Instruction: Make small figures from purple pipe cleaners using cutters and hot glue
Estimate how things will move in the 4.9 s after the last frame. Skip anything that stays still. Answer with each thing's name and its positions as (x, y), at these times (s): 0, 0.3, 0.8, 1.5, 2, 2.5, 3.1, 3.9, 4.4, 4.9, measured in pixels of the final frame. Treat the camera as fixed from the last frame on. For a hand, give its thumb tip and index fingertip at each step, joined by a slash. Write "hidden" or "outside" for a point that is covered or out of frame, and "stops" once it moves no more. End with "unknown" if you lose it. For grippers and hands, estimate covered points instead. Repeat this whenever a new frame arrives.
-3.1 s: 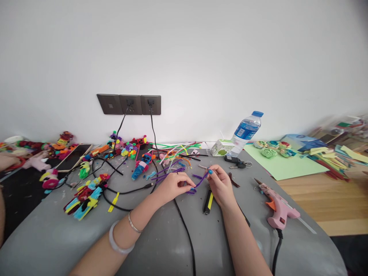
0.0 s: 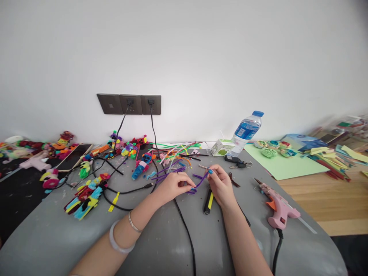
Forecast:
long purple pipe cleaner: (197, 186) (197, 185) (197, 186) (197, 186) (195, 184) (189, 161) (188, 168) (190, 175) (192, 179) (194, 178)
left hand: (191, 188)/(196, 189) (192, 188)/(196, 189) (191, 187)/(196, 189) (191, 187)/(196, 189) (191, 186)/(194, 184) (185, 171)/(184, 166) (183, 169)/(182, 167) (186, 176)/(189, 177) (188, 181)/(192, 181) (187, 180)/(191, 182)
right hand: (209, 170)/(209, 171) (210, 170)/(208, 171) (210, 170)/(209, 171) (210, 170)/(209, 171) (211, 169)/(210, 170) (206, 172)/(207, 172) (200, 173)/(201, 173) (210, 170)/(209, 169) stops

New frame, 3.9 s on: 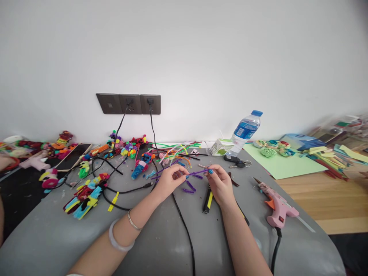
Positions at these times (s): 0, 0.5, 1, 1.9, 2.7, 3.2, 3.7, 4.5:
long purple pipe cleaner: (190, 174) (192, 179) (193, 177) (188, 172) (187, 171) (185, 171) (184, 170) (183, 167)
left hand: (186, 176)/(188, 176) (187, 180)/(191, 181) (187, 179)/(191, 181) (183, 175)/(184, 172) (181, 174)/(182, 172) (179, 172)/(178, 171) (179, 171)/(178, 171) (182, 166)/(180, 165)
right hand: (210, 170)/(209, 168) (210, 169)/(209, 169) (210, 170)/(209, 169) (205, 173)/(207, 174) (203, 174)/(205, 174) (199, 177)/(201, 178) (197, 178)/(200, 180) (202, 174)/(205, 175)

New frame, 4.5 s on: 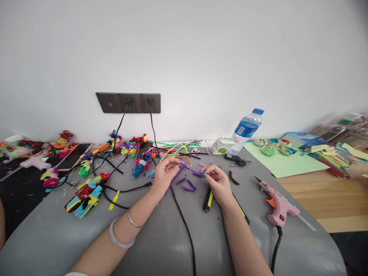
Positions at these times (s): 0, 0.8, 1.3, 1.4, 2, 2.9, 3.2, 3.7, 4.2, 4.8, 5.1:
long purple pipe cleaner: (183, 166) (190, 171) (191, 173) stops
left hand: (182, 165)/(180, 164) (184, 173)/(186, 173) (186, 176)/(188, 178) (186, 176)/(188, 178) (187, 176)/(189, 178) (186, 172)/(187, 174) (185, 172)/(186, 173) (186, 174)/(187, 174) (186, 173)/(188, 173) (188, 173)/(191, 172) (189, 172)/(191, 172)
right hand: (203, 173)/(205, 174) (203, 172)/(203, 167) (200, 172)/(200, 171) (200, 172)/(200, 171) (201, 172)/(200, 172) (199, 174)/(199, 177) (199, 173)/(199, 175) (199, 172)/(199, 175) (198, 174)/(199, 178) (199, 173)/(202, 174) (199, 174)/(198, 176)

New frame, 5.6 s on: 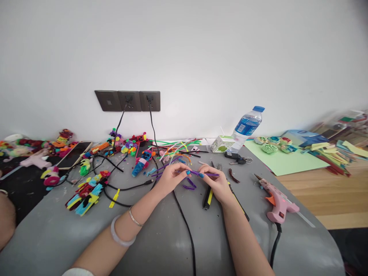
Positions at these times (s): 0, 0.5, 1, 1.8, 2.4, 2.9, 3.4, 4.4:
long purple pipe cleaner: (193, 172) (192, 171) (193, 171) (194, 172) (191, 171) (187, 165) (186, 166) (187, 168)
left hand: (191, 172)/(191, 172) (190, 171)/(190, 171) (191, 172)/(190, 172) (191, 173)/(191, 174) (188, 170)/(188, 168) (188, 168)/(185, 165) (191, 172)/(189, 172) (189, 172)/(185, 169)
right hand: (200, 172)/(200, 177) (199, 171)/(197, 173) (200, 170)/(197, 171) (199, 173)/(198, 173) (196, 174)/(199, 178) (194, 176)/(194, 178) (193, 177)/(194, 179) unknown

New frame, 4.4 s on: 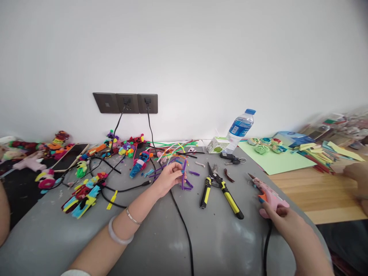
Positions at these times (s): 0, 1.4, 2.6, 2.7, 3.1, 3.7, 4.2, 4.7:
long purple pipe cleaner: (184, 169) (183, 167) (190, 179) (190, 179) (188, 177) (179, 164) stops
pink hot glue gun with orange trigger: hidden (219, 185) (220, 175) (220, 175) (224, 175) (219, 177) stops
left hand: (186, 172)/(182, 169) (181, 170)/(180, 168) (188, 181)/(191, 179) (188, 181)/(191, 180) (185, 177)/(188, 178) (174, 167)/(176, 168) stops

